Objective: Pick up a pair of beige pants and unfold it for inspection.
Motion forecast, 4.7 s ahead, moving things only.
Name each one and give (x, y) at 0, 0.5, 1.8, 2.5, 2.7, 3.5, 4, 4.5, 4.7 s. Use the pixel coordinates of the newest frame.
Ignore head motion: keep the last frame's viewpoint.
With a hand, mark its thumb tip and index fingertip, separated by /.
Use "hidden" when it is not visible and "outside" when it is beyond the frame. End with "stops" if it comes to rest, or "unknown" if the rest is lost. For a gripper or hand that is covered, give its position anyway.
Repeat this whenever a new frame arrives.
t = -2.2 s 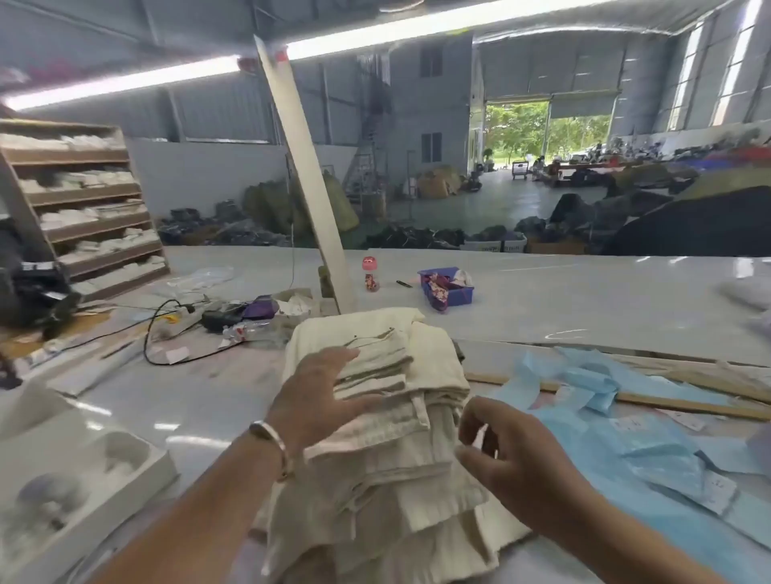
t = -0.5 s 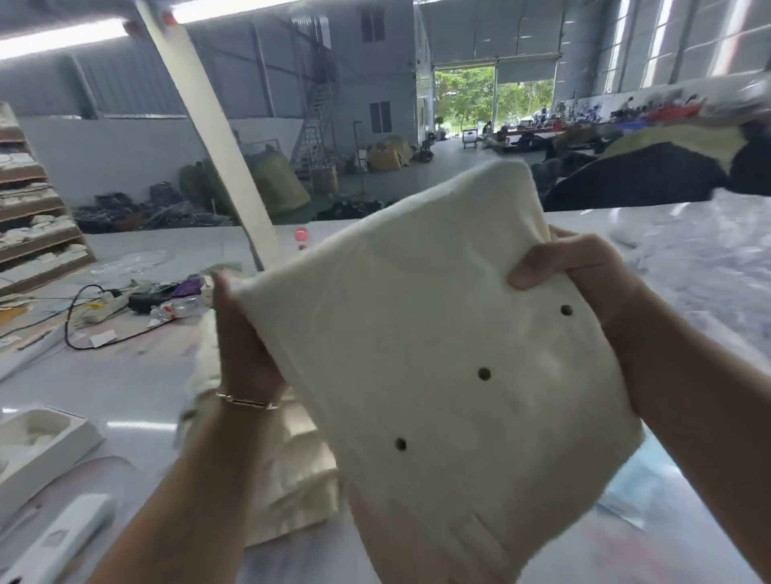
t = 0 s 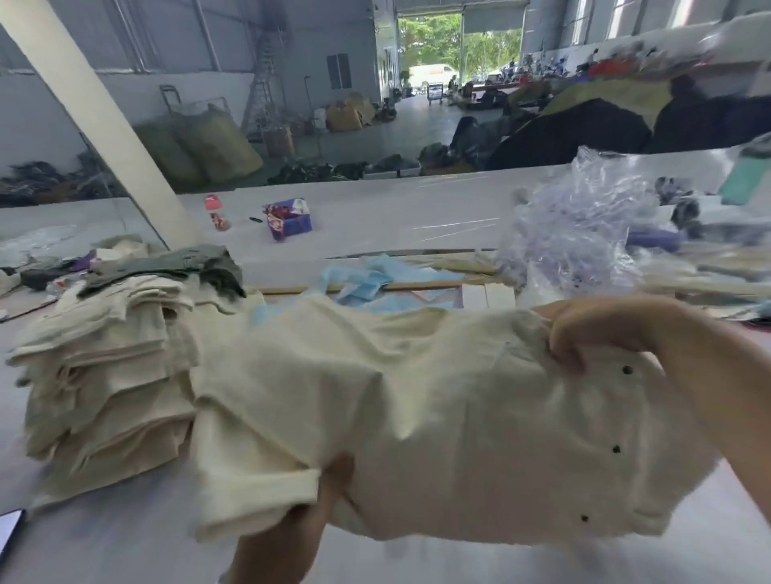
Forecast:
beige pants: (452, 427) (392, 509) (367, 515) (370, 522) (360, 511) (357, 521) (358, 518) (372, 533) (390, 532)
right hand: (578, 370)/(538, 360) (528, 506)/(559, 476) (517, 475)/(539, 465) (556, 490)/(548, 479) (553, 473)/(547, 479) (561, 498)/(552, 486) (542, 506)/(541, 508) (549, 496)/(560, 508) (557, 424)/(571, 433)

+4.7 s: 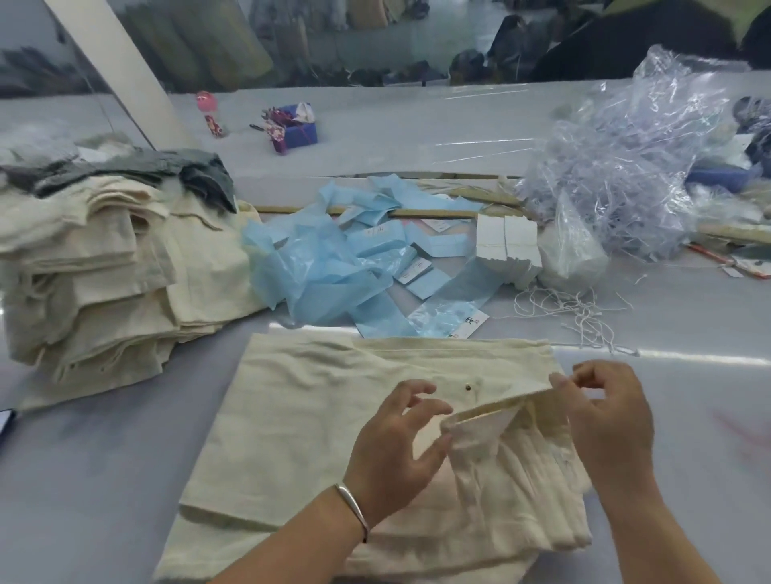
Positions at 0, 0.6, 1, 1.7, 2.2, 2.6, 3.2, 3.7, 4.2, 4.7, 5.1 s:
beige pants: (367, 452) (380, 397) stops
long blue label backing strip: (316, 267) (303, 261) (230, 231) (237, 262) (259, 242) (272, 255) (266, 273) (272, 291) (283, 286) (285, 277) (285, 277)
small white size sticker: hidden hidden hidden hidden (283, 175) (276, 197) (259, 224) (263, 235) (317, 219) (347, 224) (426, 246)
left hand: (452, 432)/(450, 411) (347, 306)/(345, 244) (256, 257)/(258, 241) (269, 306)/(281, 304) (283, 279)/(269, 247) (241, 185)/(241, 180) (253, 202)/(255, 179) (260, 215)/(270, 199) (225, 217)/(214, 208) (340, 237)/(347, 246) (440, 264)/(432, 256)
right hand: (551, 373)/(566, 384) (369, 315)/(371, 308) (349, 286)/(366, 263) (250, 223)/(255, 229) (279, 199)/(277, 193) (280, 218)/(273, 208) (258, 210)/(263, 199) (264, 208)/(264, 212) (342, 215)/(330, 215) (388, 234)/(368, 233) (471, 268)/(441, 255)

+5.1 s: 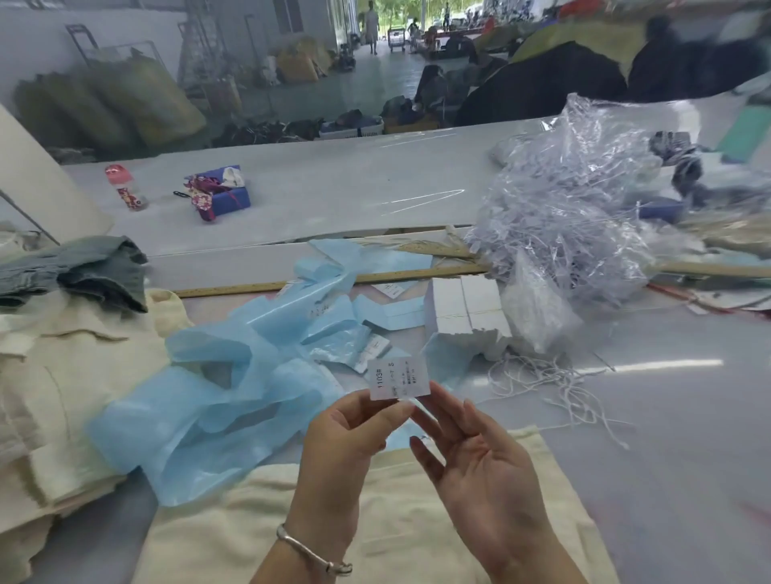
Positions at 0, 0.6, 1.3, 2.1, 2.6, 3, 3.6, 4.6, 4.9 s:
small white size sticker: (399, 377) (360, 358) (334, 345) (369, 408) (382, 491) outside outside outside outside
white brand hang tag: (444, 408) (462, 411) (458, 388) (498, 488) outside outside outside outside outside
left hand: (423, 414)/(409, 389) (426, 414)/(409, 359) (372, 396)/(328, 350) (463, 486)/(371, 400) (413, 578)/(374, 506) outside outside outside outside
right hand: (461, 399)/(419, 381) (464, 410)/(469, 390) (467, 389)/(467, 386) (482, 483)/(478, 448) outside/(493, 515) outside/(532, 545) outside/(546, 583) outside/(589, 563) (600, 546)/(604, 530)

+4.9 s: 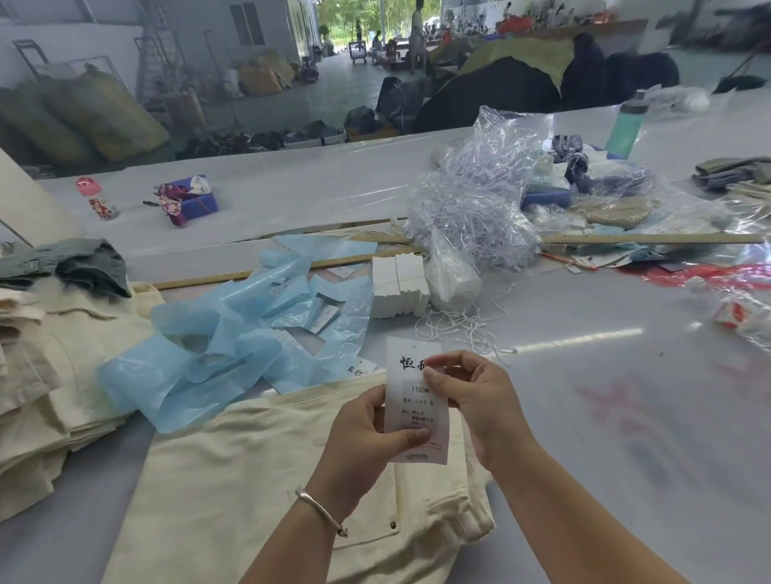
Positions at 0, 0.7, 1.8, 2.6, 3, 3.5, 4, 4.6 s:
small white size sticker: (417, 407) (396, 404) (402, 397) (394, 425) (391, 410) (383, 406) (396, 422) (405, 427)
white brand hang tag: (417, 402) (396, 401) (402, 396) (394, 420) (391, 401) (383, 400) (394, 421) (404, 425)
white tag string: hidden hidden (453, 350) (429, 411) (420, 412) (403, 392) (401, 350) (407, 357)
left hand: (432, 434)/(422, 397) (393, 377)/(394, 391) (407, 386)/(402, 372) (393, 388)/(424, 392) (383, 373)/(406, 380) (376, 371)/(399, 372) (398, 383)/(390, 374) (408, 385)/(405, 364)
right hand: (423, 373)/(426, 364) (488, 367)/(489, 362) (454, 349)/(449, 348) (426, 387)/(423, 382) (414, 405)/(421, 391) (408, 396)/(405, 388) (408, 345)/(411, 353) (410, 352)/(414, 360)

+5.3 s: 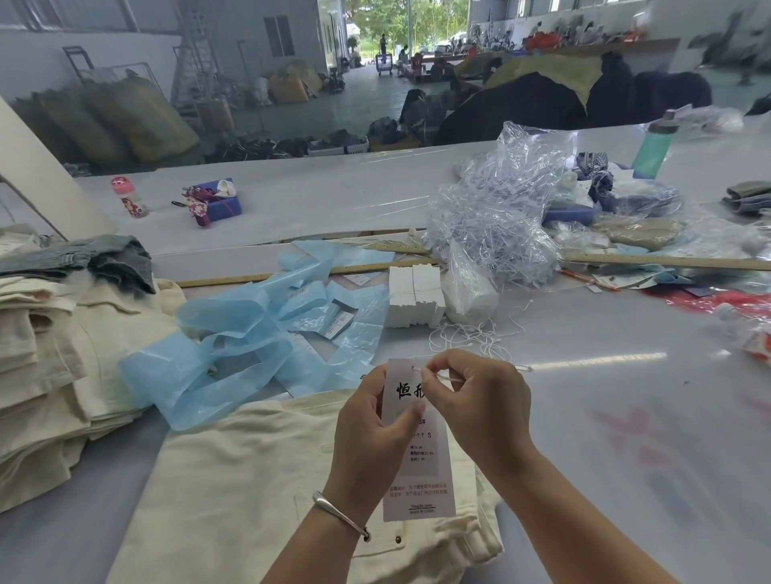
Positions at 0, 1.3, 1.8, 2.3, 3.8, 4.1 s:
beige pants: (301, 488) (301, 488) (301, 488) (301, 488) (296, 510) (295, 511)
small white size sticker: (418, 442) hidden hidden hidden (540, 486) (540, 486)
white brand hang tag: (417, 440) (458, 426) (451, 420) hidden (542, 488) (542, 488)
white tag string: (422, 376) (411, 385) (424, 384) (419, 375) (451, 495) (449, 497)
left hand: (423, 399)/(421, 375) (381, 373)/(368, 348) (427, 382)/(429, 371) (414, 382)/(428, 369) (432, 495)/(441, 494) (439, 499)/(442, 494)
right hand: (424, 370)/(430, 379) (446, 375)/(452, 371) (432, 387)/(426, 380) (498, 365)/(498, 343) (457, 507)/(460, 523) (453, 508)/(454, 522)

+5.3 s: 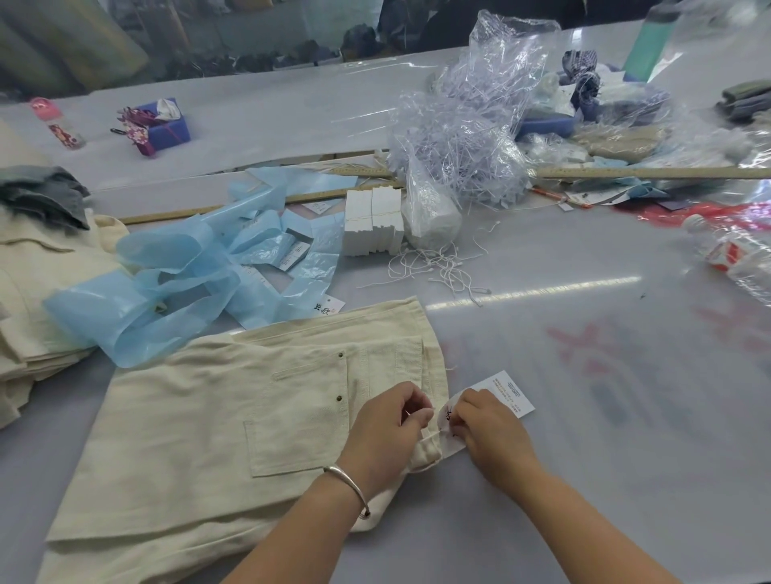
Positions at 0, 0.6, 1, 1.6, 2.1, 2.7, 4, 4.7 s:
white brand hang tag: (494, 405) (498, 400) (497, 402) (461, 428) (459, 430) (459, 435) (480, 403) (475, 422)
white tag string: (428, 413) (441, 415) (446, 422) (444, 409) (445, 410) (439, 412) hidden hidden
left hand: (427, 411)/(430, 415) (438, 413)/(439, 418) (437, 417)/(444, 419) (439, 406)/(440, 399) (438, 406)/(440, 401) (439, 408)/(443, 405) (157, 445)/(113, 445) (112, 499)/(88, 489)
right hand: (450, 421)/(449, 419) (450, 450)/(450, 437) (454, 425)/(458, 426) (451, 415)/(452, 402) (450, 414)/(457, 402) (443, 417)/(454, 406) (309, 386)/(330, 321) (320, 375)/(344, 377)

